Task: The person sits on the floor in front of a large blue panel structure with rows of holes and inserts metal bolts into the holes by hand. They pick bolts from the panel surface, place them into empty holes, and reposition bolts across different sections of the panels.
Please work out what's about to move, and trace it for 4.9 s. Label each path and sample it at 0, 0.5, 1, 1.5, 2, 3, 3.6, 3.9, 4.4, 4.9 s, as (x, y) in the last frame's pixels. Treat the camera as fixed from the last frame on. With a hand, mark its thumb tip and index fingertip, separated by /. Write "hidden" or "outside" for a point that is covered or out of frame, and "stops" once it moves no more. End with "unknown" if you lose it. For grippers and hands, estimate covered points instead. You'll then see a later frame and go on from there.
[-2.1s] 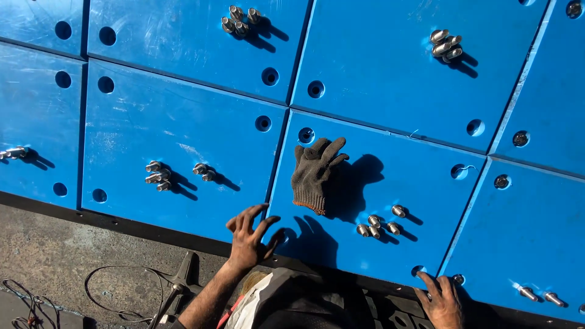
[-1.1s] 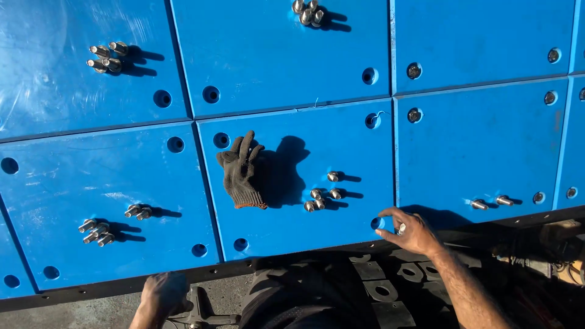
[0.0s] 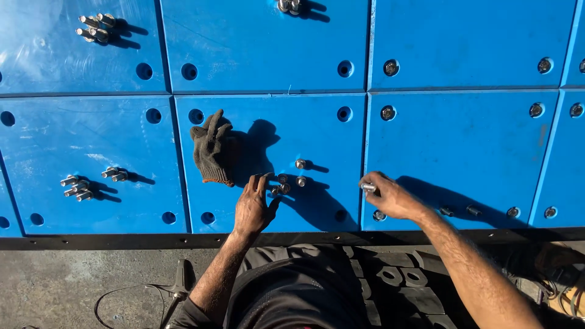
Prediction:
steel bolt: (367, 187) (346, 120) (337, 120) (338, 119) (337, 121) (332, 124) hidden hidden hidden hidden
steel bolt: (276, 191) (276, 191) (276, 191) (276, 191) (278, 189) (276, 192) (273, 194) (275, 194) (275, 189) (228, 197)
left hand: (278, 201)/(268, 174) (283, 200)/(273, 180) (284, 199)/(275, 181) (284, 200)/(274, 181) (285, 198)/(273, 178) (285, 196)/(277, 183) (281, 195)/(274, 184) (283, 198)/(276, 182) (279, 193)/(276, 182) (239, 198)/(234, 192)
right hand: (366, 196)/(364, 189) (351, 116)/(352, 106) (349, 115)/(346, 104) (349, 115)/(354, 105) (354, 116)/(361, 105) (346, 117)/(358, 110) (345, 113)/(361, 111) (346, 115)/(363, 115) (345, 113)/(358, 103) (338, 111)/(353, 107)

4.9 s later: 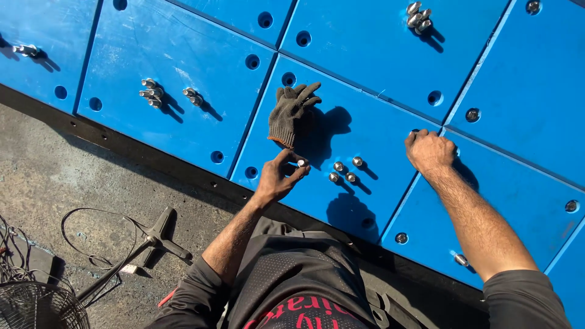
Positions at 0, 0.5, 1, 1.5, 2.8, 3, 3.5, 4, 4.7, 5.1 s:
steel bolt: (300, 164) (290, 82) hidden hidden (287, 71) hidden hidden hidden hidden hidden
steel bolt: (352, 177) (352, 177) (352, 177) (353, 176) (360, 214) (363, 212) (364, 214) (364, 213) (371, 220) (369, 221)
left hand: (305, 169)/(301, 163) (279, 83)/(287, 73) (295, 77)/(300, 69) (291, 74)/(294, 71) (284, 72)/(299, 69) (289, 70)/(294, 65) (292, 68)/(294, 64) (296, 66)/(294, 61) (296, 71)/(298, 68) (297, 73)/(298, 68)
right hand: (414, 139)/(427, 141) (419, 151)/(419, 171) (356, 204)/(370, 194) (345, 175)/(355, 173) (367, 219)/(368, 213) (364, 216)/(370, 213) (361, 215)/(369, 213) (361, 214)/(373, 216) (368, 220)/(378, 225) (367, 221)/(377, 227)

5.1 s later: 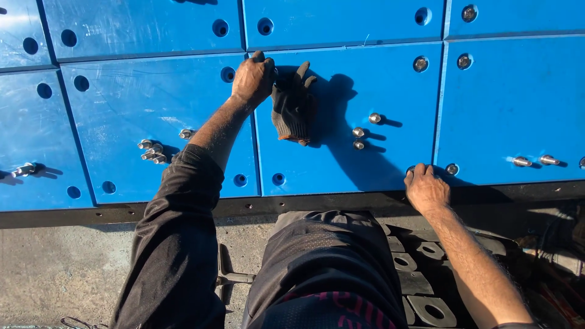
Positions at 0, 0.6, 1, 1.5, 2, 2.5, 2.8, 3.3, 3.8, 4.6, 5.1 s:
steel bolt: hidden hidden hidden (270, 77) (271, 83) (277, 93) stops
steel bolt: (410, 172) (415, 175) (418, 176) stops
steel bolt: (358, 145) (358, 145) (358, 145) (358, 145) (357, 150) (331, 194) (332, 224) (292, 225) hidden hidden hidden
left hand: (270, 75)/(268, 69) (264, 81)/(270, 72) (265, 82)/(262, 71) (269, 80)/(268, 65) (266, 79)/(272, 71) (319, 195)/(319, 187) (327, 222)/(326, 212) (293, 220)/(287, 215) (284, 210)/(282, 201) (287, 218)/(290, 201) (286, 209)/(279, 198)
right hand: (410, 175)/(422, 175) (408, 171)/(418, 183) (405, 173)/(420, 170) (357, 156)/(369, 146) (355, 155)/(363, 148) (336, 193)/(338, 187) (337, 218)/(337, 210) (344, 223)/(345, 216) (368, 212)/(369, 210) (360, 209)/(362, 208) (362, 206)/(364, 205)

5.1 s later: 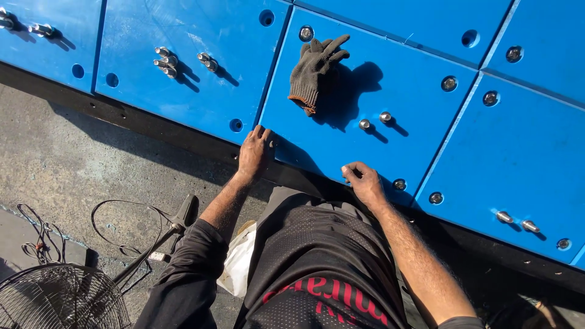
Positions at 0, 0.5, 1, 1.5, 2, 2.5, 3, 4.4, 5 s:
steel bolt: (399, 185) (399, 185) (399, 185) (399, 185) (399, 185) (399, 185) (404, 183) (405, 188) (425, 172)
steel bolt: hidden hidden hidden hidden hidden hidden (281, 143) hidden (305, 121)
left hand: (271, 144)/(269, 131) (261, 149)/(273, 138) (266, 153)/(268, 136) (266, 150)/(278, 133) (282, 147)/(283, 128) (276, 148)/(280, 132) (280, 147)/(278, 127) (275, 156)/(276, 136) (334, 36)/(328, 31)
right hand: (342, 169)/(344, 173) (352, 167)/(353, 170) (396, 130)/(410, 114) (391, 117)/(399, 105) (390, 120)/(397, 109) (391, 122)/(399, 108) (407, 169)/(411, 166) (405, 191)/(417, 196) (468, 95)/(478, 81)

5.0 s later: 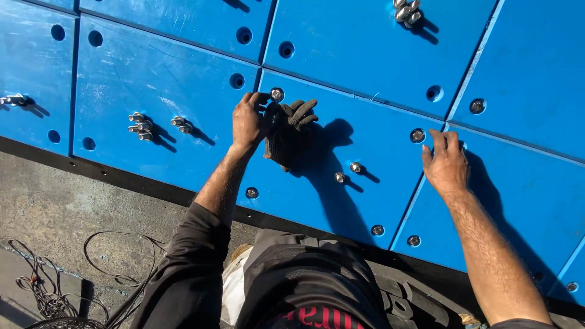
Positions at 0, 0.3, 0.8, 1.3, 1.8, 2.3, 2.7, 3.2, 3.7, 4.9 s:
steel bolt: (417, 135) (420, 129) (422, 126) (426, 123) stops
steel bolt: (413, 18) (413, 18) (413, 18) (413, 18) (413, 18) (413, 18) (413, 18) (413, 18) (413, 18) (454, 84)
steel bolt: (402, 14) (402, 14) (402, 14) (402, 14) (402, 14) (402, 14) (402, 14) (402, 14) (402, 14) (415, 4)
left hand: (275, 104)/(269, 98) (281, 89)/(272, 85) (284, 95)/(282, 80) (299, 73)/(294, 49) (301, 75)/(294, 54) (298, 77)/(289, 59) (300, 75)/(288, 53) (300, 77)/(289, 53) (300, 79)/(291, 57) (424, 10)/outside
right hand: (423, 150)/(433, 135) (423, 141)/(428, 129) (418, 136)/(431, 131) (421, 111)/(432, 101) (427, 112)/(439, 100) (425, 115)/(438, 103) (426, 117)/(437, 108) (426, 119)/(437, 110) (426, 118)/(439, 109) (449, 87)/(456, 78)

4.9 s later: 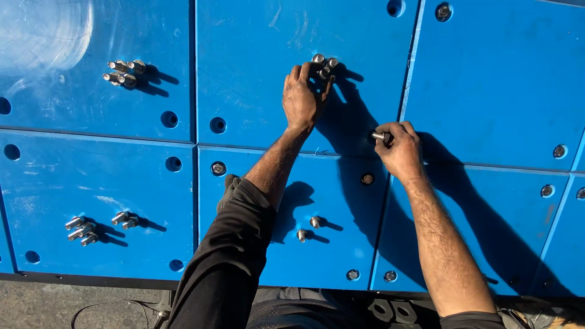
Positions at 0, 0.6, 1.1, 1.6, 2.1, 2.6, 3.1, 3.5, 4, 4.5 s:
steel bolt: (382, 137) (372, 139) (370, 135) (365, 133) (367, 136) (369, 135) (371, 135) (366, 138) (364, 138) (362, 138)
steel bolt: (324, 73) (262, 108) (199, 142) (198, 135) (197, 135) (201, 135) (203, 133) (199, 131) (212, 133) hidden
left hand: (334, 78)/(317, 63) (267, 112)/(258, 107) (204, 146)/(197, 142) (201, 138)/(192, 138) (202, 137)/(192, 126) (205, 138)/(197, 131) (205, 135)/(197, 129) (202, 139)/(197, 130) (206, 133)/(202, 128) (202, 133)/(207, 119)
right hand: (378, 140)/(382, 130) (371, 142)/(371, 134) (369, 139)/(373, 132) (365, 138)/(376, 130) (371, 142)/(380, 135) (376, 147)/(375, 135) (370, 145)/(393, 146) (366, 144)/(385, 134) (368, 140)/(389, 147) (361, 144)/(372, 147)

